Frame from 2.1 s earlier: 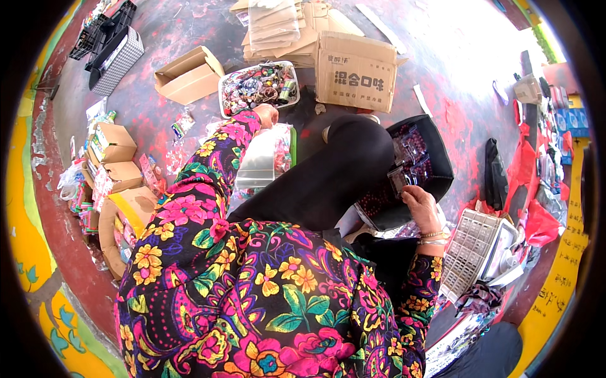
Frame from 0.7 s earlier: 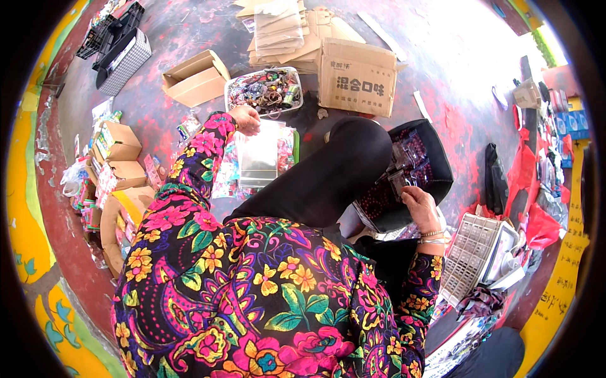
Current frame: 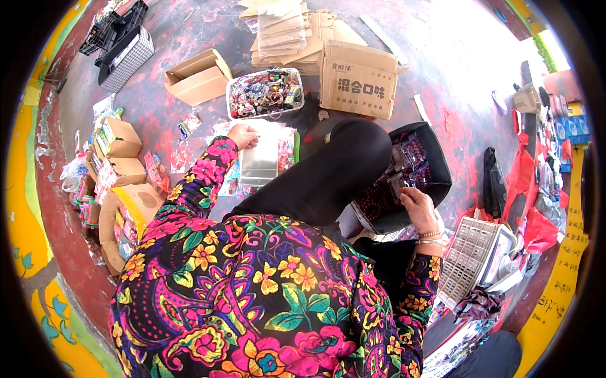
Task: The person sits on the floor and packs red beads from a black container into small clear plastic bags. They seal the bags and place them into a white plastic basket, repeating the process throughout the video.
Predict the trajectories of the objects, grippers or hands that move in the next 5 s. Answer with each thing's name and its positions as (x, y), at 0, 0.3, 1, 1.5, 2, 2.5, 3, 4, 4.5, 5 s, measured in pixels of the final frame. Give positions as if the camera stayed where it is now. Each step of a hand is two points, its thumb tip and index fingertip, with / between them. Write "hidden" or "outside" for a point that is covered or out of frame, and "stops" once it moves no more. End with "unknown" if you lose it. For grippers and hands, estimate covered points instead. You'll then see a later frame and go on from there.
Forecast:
clear plastic bag: hidden hidden hidden hidden hidden hidden (256, 112) (417, 186) (426, 174) (420, 177)
clear plastic bag: hidden hidden hidden hidden hidden hidden (256, 113) (405, 176) (376, 113) (248, 142)
left hand: (259, 134)/(258, 135) (254, 127)/(257, 131) (257, 143)/(257, 143) (253, 136)/(256, 138) (257, 147)/(256, 148) (249, 133)/(253, 137) (244, 112)/(255, 115) (432, 153)/(436, 157) (371, 65)/(386, 73) (220, 131)/(227, 132)

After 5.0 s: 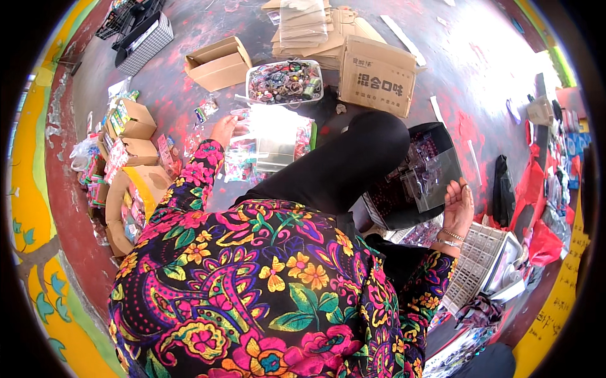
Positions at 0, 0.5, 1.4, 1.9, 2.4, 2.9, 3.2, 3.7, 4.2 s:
clear plastic bag: (436, 177) (433, 170) (441, 168) (466, 174) (452, 152) (462, 150) (473, 148) (472, 157) (464, 177)
left hand: (237, 117)/(244, 118) (245, 126)/(247, 122) (269, 91)/(272, 89) (477, 158)/(478, 159) (470, 107)/(472, 116) (475, 114)/(476, 122) (477, 116)/(478, 125) (477, 131)/(477, 140) (474, 156)/(470, 162)
right hand: (467, 186)/(461, 179) (460, 183)/(453, 177) (462, 179)/(454, 171) (474, 196)/(465, 187) (465, 190)/(460, 186) (364, 196)/(364, 191) (347, 194)/(354, 194) (349, 196)/(355, 200) (450, 184)/(449, 175)

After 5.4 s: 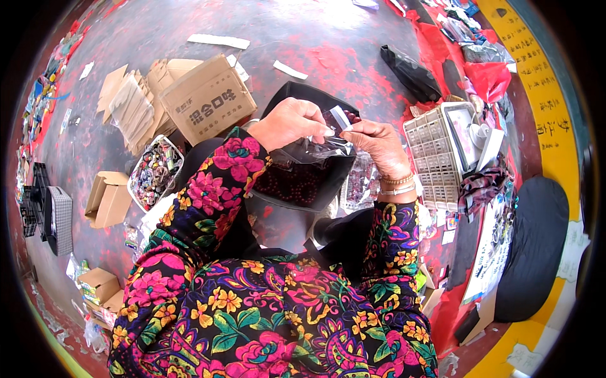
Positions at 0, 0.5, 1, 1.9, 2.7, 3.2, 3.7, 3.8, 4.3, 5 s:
clear plastic bag: (322, 142) (314, 106) (338, 127) (333, 139) (324, 141) (321, 145) (317, 148) (317, 149) (318, 158) (325, 146)
red bead bracelet: hidden (343, 147) (346, 139) (349, 125) (345, 118) (342, 124) (375, 125) (372, 123) (345, 129) (333, 141)
left hand: (327, 130)/(322, 133) (326, 124)/(329, 121) (339, 133)/(333, 112) (330, 138)/(329, 126) (314, 122)/(319, 119) (317, 129)/(317, 128) (314, 133)/(309, 134) (316, 134)/(311, 135) (321, 140)/(320, 138) (331, 130)/(331, 130)
right hand: (349, 135)/(345, 133) (364, 112)/(352, 125) (356, 132)/(354, 130) (349, 139)/(350, 138) (345, 134)/(344, 133) (346, 137)/(344, 133) (397, 123)/(390, 109) (401, 123)/(391, 110) (364, 130)/(357, 117) (350, 138)/(346, 127)

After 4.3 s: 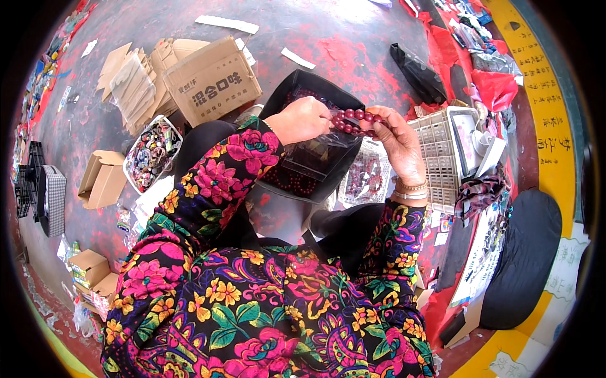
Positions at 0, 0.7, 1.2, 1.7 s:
clear plastic bag: (324, 149) (333, 137) (324, 129) (333, 121)
red bead bracelet: (356, 122) (341, 133) (327, 128) (336, 129)
left hand: (329, 131)/(328, 129) (341, 122)/(340, 121) (332, 91)/(338, 104) (332, 84)/(334, 84)
right hand: (374, 125)/(369, 112) (360, 131)/(357, 120) (352, 143)/(356, 111) (351, 123)/(349, 117)

